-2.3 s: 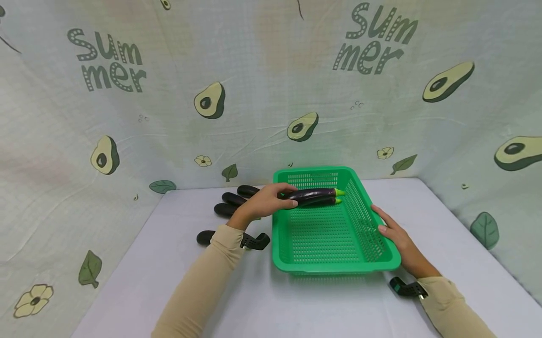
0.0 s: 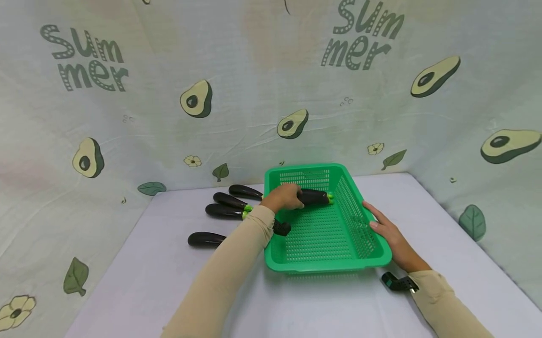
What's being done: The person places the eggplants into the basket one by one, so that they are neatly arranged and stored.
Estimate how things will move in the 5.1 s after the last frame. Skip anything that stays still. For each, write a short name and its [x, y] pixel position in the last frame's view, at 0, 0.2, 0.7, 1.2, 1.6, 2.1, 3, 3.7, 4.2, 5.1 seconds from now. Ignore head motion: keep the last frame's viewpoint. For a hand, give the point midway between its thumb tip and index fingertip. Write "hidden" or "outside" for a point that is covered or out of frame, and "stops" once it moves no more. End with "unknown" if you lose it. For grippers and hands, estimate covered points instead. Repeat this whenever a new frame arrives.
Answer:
left hand: [306, 200] [304, 199] [303, 198] [304, 190] [286, 184] [267, 192] [240, 205] [207, 218] [199, 227] [203, 237]

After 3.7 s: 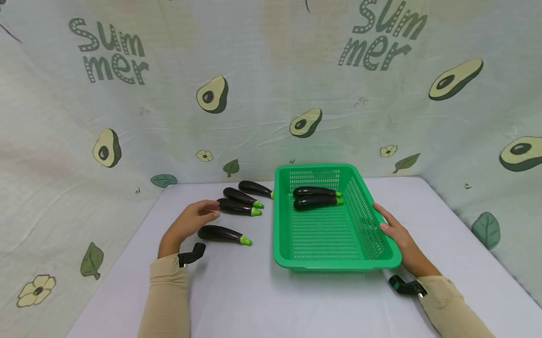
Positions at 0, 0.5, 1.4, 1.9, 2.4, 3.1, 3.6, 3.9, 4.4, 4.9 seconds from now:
dark purple eggplant: [224, 235] [224, 235] [224, 234] [225, 232] [225, 230] [229, 220] [229, 214] [228, 212] [230, 205] [231, 196]
left hand: [218, 211] [210, 220] [214, 230] [217, 232] [217, 232] [221, 222] [222, 218] [221, 216] [221, 210] [225, 201]

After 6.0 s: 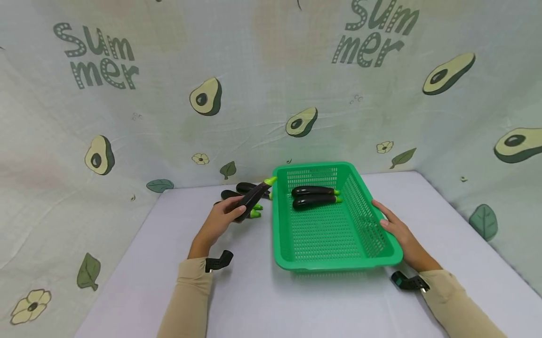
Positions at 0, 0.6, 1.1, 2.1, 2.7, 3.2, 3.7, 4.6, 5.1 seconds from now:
dark purple eggplant: [252, 197] [255, 198] [262, 196] [267, 192] [273, 190] [278, 187] [288, 182] [309, 180] [313, 181]
left hand: [245, 205] [247, 205] [254, 203] [262, 199] [268, 196] [272, 193] [280, 188] [302, 185] [308, 184]

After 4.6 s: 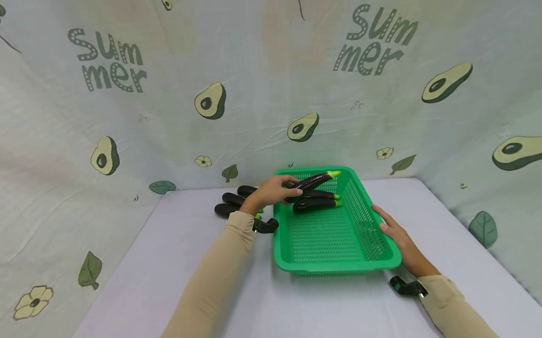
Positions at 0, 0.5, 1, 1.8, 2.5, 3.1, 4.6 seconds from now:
dark purple eggplant: [310, 183] [314, 184] [313, 185] [320, 197] [320, 198] [319, 207] [320, 216]
left hand: [303, 188] [308, 187] [309, 189] [315, 202] [316, 203] [315, 206] [318, 200]

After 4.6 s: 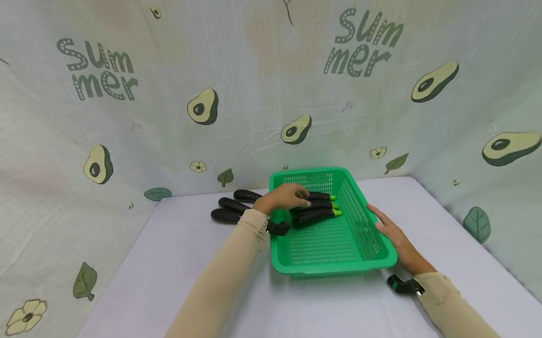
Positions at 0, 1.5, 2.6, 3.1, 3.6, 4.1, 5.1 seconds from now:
left hand: [312, 201] [257, 207] [224, 208] [223, 215] [224, 216] stops

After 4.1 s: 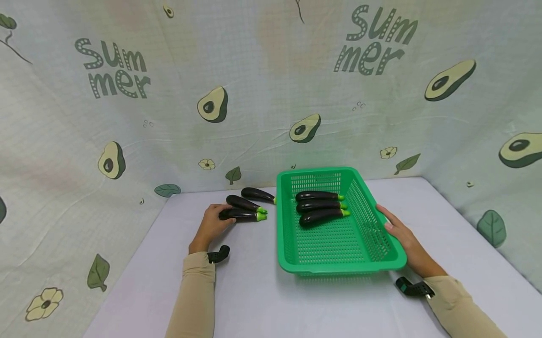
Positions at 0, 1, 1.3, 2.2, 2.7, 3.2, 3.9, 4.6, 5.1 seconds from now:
dark purple eggplant: [242, 215] [241, 217] [242, 214] [241, 198] [248, 195] [258, 193] [263, 188] [276, 188] [285, 190]
left hand: [232, 215] [233, 217] [233, 215] [236, 204] [243, 202] [252, 200] [259, 194] [269, 195] [278, 198]

